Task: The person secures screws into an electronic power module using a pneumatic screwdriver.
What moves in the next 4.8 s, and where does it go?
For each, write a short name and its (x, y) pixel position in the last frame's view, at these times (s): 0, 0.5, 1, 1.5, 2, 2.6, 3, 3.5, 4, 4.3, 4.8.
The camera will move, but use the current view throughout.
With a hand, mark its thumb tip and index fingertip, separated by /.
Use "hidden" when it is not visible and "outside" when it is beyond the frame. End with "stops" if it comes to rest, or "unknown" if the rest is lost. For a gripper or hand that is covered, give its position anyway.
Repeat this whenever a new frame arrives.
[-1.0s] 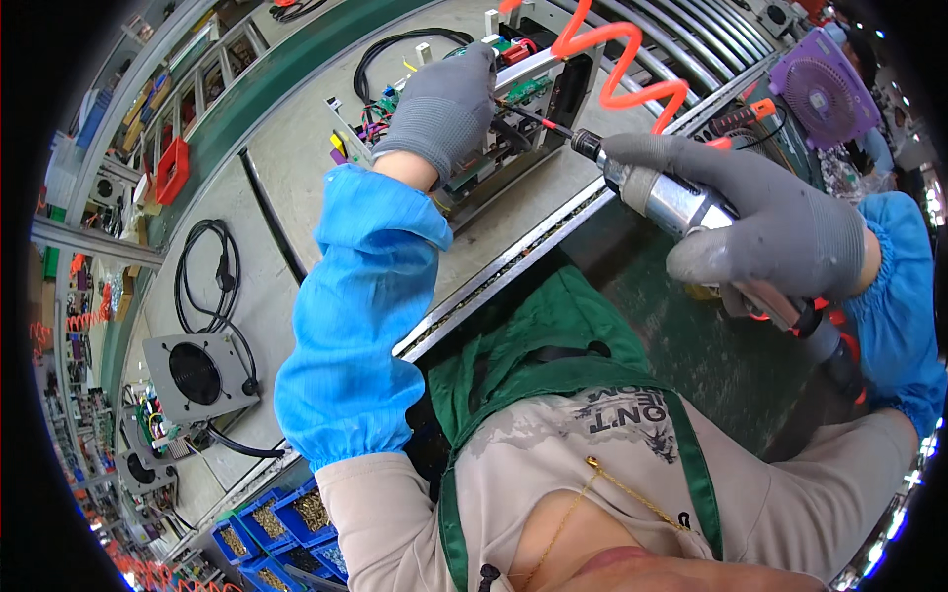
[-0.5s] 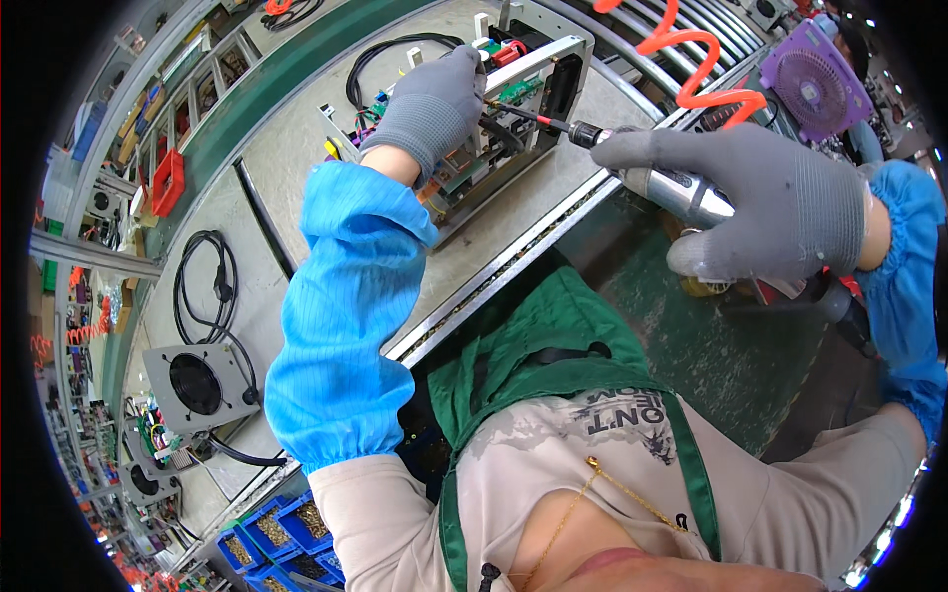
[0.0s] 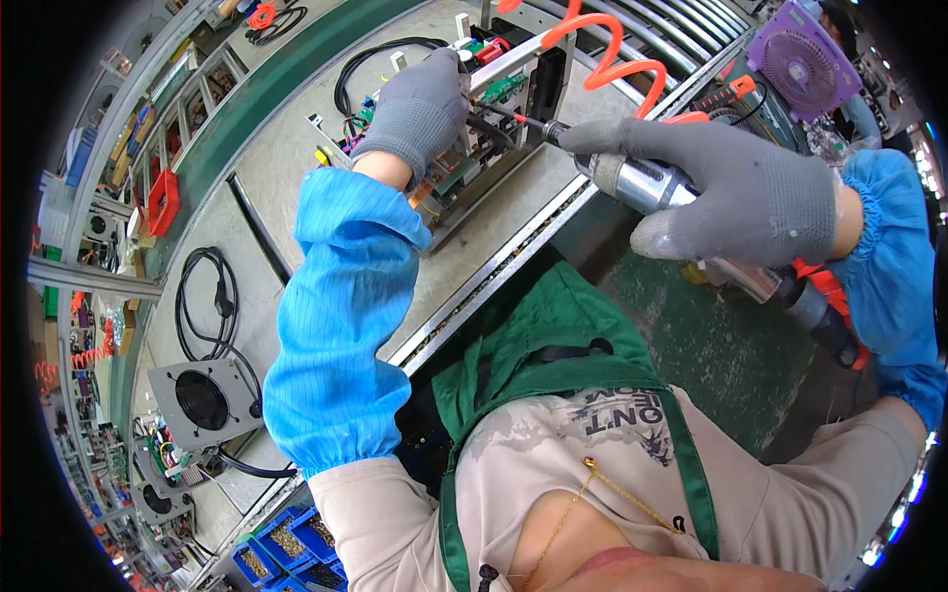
silver pneumatic screwdriver: (674, 198) (642, 220) (619, 222) (612, 224) (610, 221) (606, 219) (647, 232) (655, 187) (612, 156) stops
open metal power module with green circuit board: (459, 130) (459, 130) (459, 130) (459, 130) (459, 130) (459, 130) (459, 130) (459, 130) (436, 132) (398, 139) (407, 136)
left hand: (461, 77)/(447, 74) (447, 80)/(454, 78) (445, 96)/(446, 93) (446, 99)/(449, 95) (445, 129)/(449, 98) (445, 127)/(449, 96) (448, 123)/(449, 92) (432, 103)/(424, 71) (294, 142)/(320, 142) (360, 234)/(326, 219) (323, 116)/(319, 102)
right hand: (654, 242)/(583, 147) (631, 262)/(579, 162) (625, 276)/(585, 181) (623, 275)/(584, 180) (631, 267)/(582, 177) (620, 267)/(577, 171) (670, 294)/(628, 198) (654, 190)/(655, 186) (544, 115)/(546, 94) (448, 63)/(446, 51) (535, 161)/(528, 147)

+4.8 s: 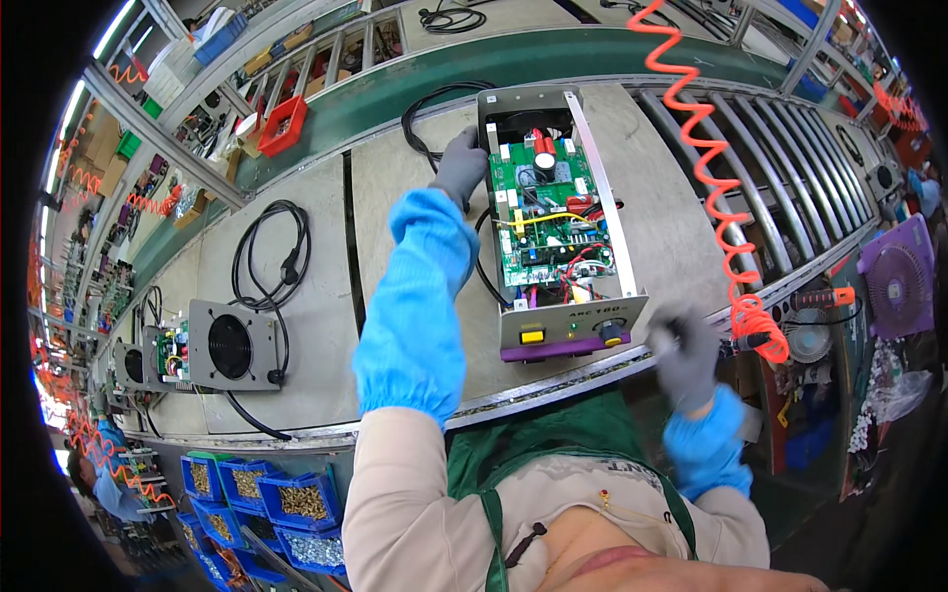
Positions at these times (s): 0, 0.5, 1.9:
silver pneumatic screwdriver: (718, 371) (718, 371) (589, 477)
open metal power module with green circuit board: (551, 219) (517, 257) (514, 262)
left hand: (484, 153)/(486, 134) (413, 227)/(402, 221) (565, 446)/(568, 421)
right hand: (653, 325)/(654, 309) (565, 364)/(637, 303) (631, 453)/(592, 432)

